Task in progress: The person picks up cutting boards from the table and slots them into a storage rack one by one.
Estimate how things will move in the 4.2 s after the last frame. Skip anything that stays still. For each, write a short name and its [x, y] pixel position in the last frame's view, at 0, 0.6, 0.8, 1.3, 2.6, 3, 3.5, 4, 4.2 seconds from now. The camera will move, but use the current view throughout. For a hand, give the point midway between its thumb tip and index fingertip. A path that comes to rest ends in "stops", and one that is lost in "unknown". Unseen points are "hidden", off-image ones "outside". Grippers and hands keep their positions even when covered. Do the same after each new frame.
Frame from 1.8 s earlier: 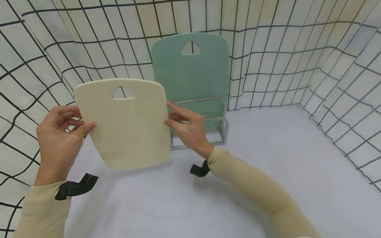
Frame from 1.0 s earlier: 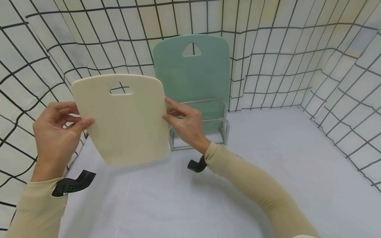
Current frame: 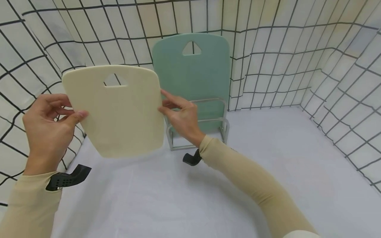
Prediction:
cream cutting board: [117, 112] [117, 107] [117, 105] [122, 102] [134, 98] [137, 98] [139, 98] stops
left hand: [75, 106] [75, 101] [76, 99] [80, 95] [93, 92] [96, 92] [99, 91] stops
right hand: [153, 100] [153, 95] [153, 94] [156, 91] [166, 88] [169, 87] stops

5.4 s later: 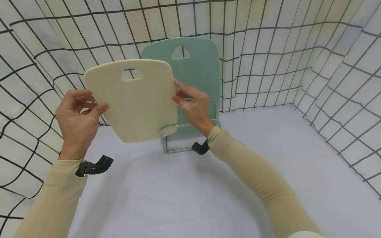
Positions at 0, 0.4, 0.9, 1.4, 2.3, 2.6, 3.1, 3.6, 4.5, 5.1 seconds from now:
cream cutting board: [135, 101] [137, 101] [139, 101] [142, 100] [146, 100] [148, 100] [151, 100] [154, 100] [164, 100] [169, 101]
left hand: [95, 97] [98, 96] [100, 96] [103, 95] [109, 94] [110, 95] [113, 95] [117, 96] [127, 96] [132, 96]
right hand: [166, 89] [168, 89] [170, 88] [173, 88] [177, 88] [178, 89] [181, 89] [184, 90] [193, 89] [197, 91]

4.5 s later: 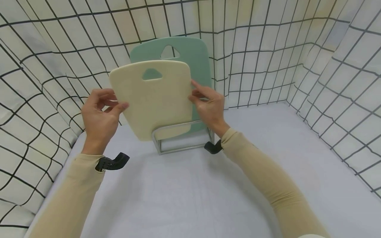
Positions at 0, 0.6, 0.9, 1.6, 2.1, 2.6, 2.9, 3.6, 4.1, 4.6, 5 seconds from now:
cream cutting board: [154, 101] [159, 101] [162, 102] [167, 103] [170, 104] [171, 106] [173, 107] [176, 108] [176, 110] stops
left hand: [116, 98] [121, 98] [124, 98] [131, 99] [135, 100] [136, 101] [137, 102] [141, 106] [143, 107] stops
right hand: [183, 89] [187, 90] [189, 91] [194, 93] [196, 94] [196, 94] [198, 95] [200, 97] [201, 98] stops

